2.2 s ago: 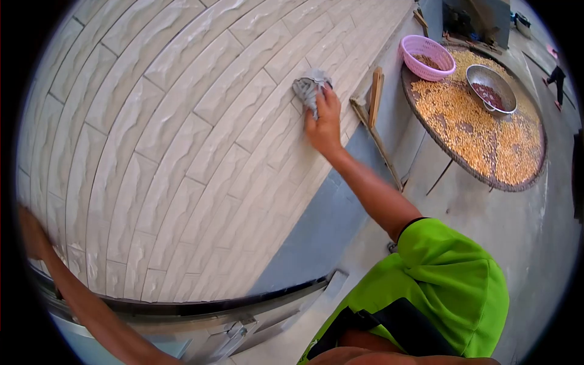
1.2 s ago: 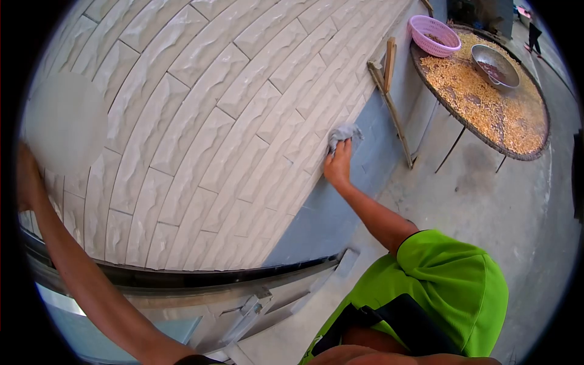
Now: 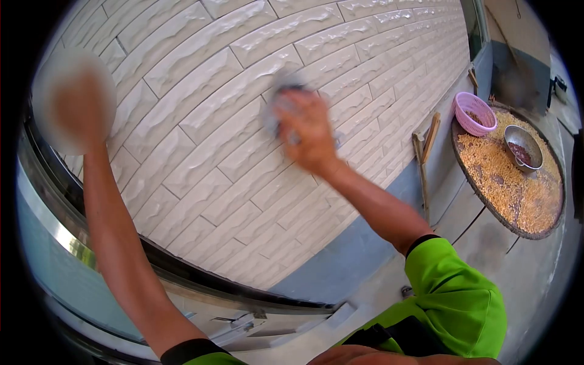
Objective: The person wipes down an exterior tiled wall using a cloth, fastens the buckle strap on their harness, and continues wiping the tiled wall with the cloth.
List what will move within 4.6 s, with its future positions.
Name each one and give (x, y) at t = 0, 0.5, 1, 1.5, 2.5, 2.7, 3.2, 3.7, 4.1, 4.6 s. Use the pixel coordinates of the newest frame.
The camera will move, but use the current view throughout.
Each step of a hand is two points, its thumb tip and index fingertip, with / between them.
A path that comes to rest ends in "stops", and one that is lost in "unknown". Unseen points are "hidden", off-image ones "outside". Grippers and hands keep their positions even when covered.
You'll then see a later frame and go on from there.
grey cleaning cloth: (287, 108) (312, 78) (311, 91) (293, 212) (386, 197) (389, 189) (324, 252) (264, 283) (185, 261) (197, 259)
left hand: (84, 66)/(57, 78) (86, 67)/(64, 75) (85, 67)/(60, 77) (86, 66)/(63, 85) (80, 68)/(60, 86) (81, 67)/(62, 85) (93, 180)/(79, 150) outside outside outside/(304, 356)
right hand: (287, 123)/(276, 108) (308, 95)/(303, 75) (317, 108)/(305, 94) (305, 225)/(295, 221) (380, 201)/(393, 185) (379, 195)/(392, 179) (319, 257)/(335, 240) (263, 283)/(268, 272) (194, 271)/(180, 253) (217, 267)/(198, 262)

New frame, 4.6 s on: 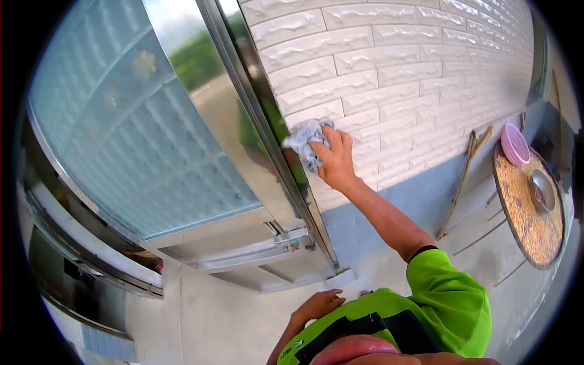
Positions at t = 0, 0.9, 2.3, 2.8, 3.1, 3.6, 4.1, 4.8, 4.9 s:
grey cleaning cloth: (308, 141) (247, 10) outside outside outside outside outside (287, 20) (308, 5)
right hand: (322, 155)/(311, 142) (271, 23)/(250, 8) unknown

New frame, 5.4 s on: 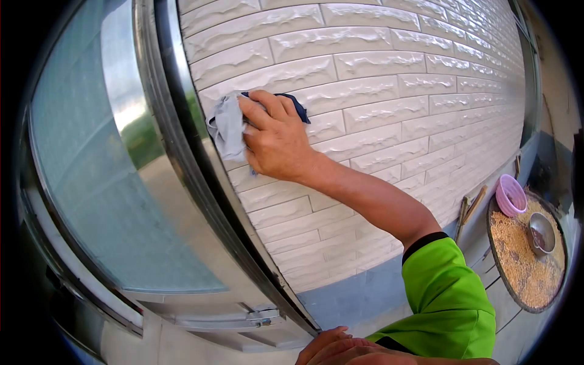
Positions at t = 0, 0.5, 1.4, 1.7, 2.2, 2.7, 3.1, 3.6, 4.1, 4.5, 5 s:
grey cleaning cloth: (237, 123) (390, 67) (427, 73) (388, 86) (257, 168) (412, 117) (302, 182) (422, 147) (287, 189) (314, 215) (407, 162)
right hand: (246, 141)/(243, 125) (380, 77)/(382, 57) (420, 76)/(421, 62) (376, 97)/(378, 77) (272, 171)/(270, 164) (404, 128)/(409, 109) (305, 182)/(302, 166) (415, 154)/(420, 139) (282, 207)/(273, 192) (319, 221)/(322, 202) (405, 168)/(408, 154)

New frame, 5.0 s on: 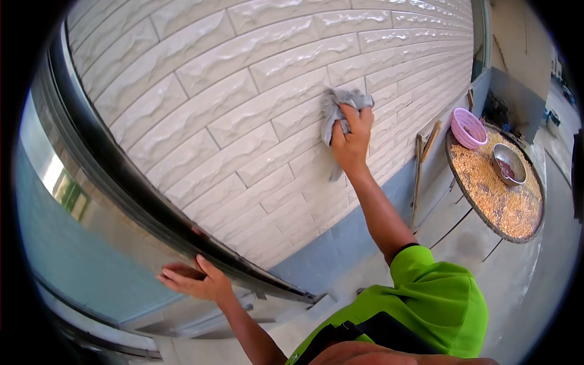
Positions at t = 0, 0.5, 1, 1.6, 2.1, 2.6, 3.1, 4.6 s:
grey cleaning cloth: (343, 109) outside outside hidden outside (358, 3) (201, 118) (299, 120)
right hand: (341, 117)/(342, 100) outside unknown

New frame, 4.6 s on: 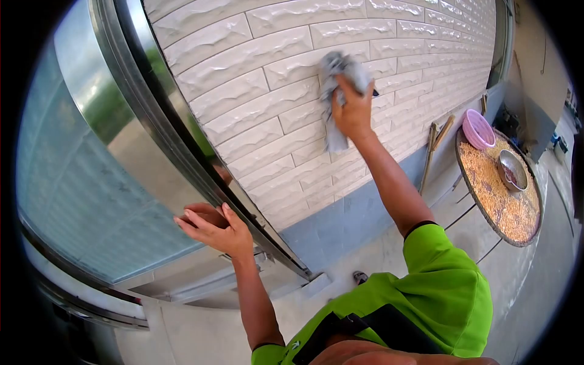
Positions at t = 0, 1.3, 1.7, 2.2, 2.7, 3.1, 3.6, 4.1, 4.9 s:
grey cleaning cloth: (341, 80) (389, 101) (425, 75) (426, 57) (427, 65) (440, 59) (444, 58) (474, 52) (464, 21)
left hand: (224, 203)/(186, 208) (224, 200)/(188, 206) (226, 199)/(189, 206) outside (490, 142)/(486, 128) (477, 178)/(478, 159) (318, 27)/outside (314, 31)/(302, 8) (320, 31)/(309, 7)
right hand: (333, 97)/(328, 82) (381, 114)/(387, 91) (418, 80)/(426, 66) (426, 62)/(429, 48) (420, 76)/(425, 61) (427, 68)/(434, 56) (435, 65)/(439, 52) (466, 52)/(470, 45) (460, 25)/(464, 19)

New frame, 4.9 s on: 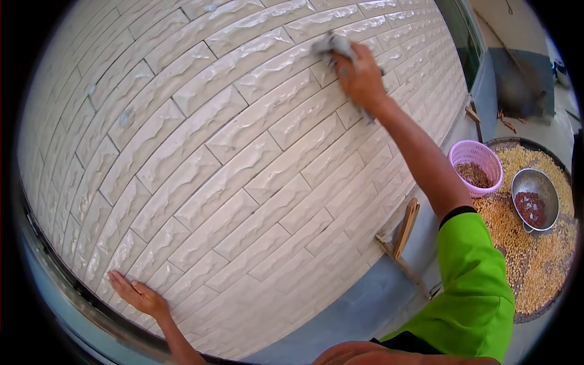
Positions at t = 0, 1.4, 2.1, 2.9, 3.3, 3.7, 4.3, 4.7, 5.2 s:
grey cleaning cloth: (338, 50) outside (93, 105) (267, 118) (373, 83) (327, 160) (383, 151) (411, 149) (423, 162)
right hand: (337, 63)/(334, 47) outside (99, 97)/(94, 101) (271, 141)/(257, 132) (370, 99)/(365, 85) (342, 173)/(331, 163) (382, 169)/(379, 152) (402, 163)/(409, 143) (413, 162)/(422, 149)

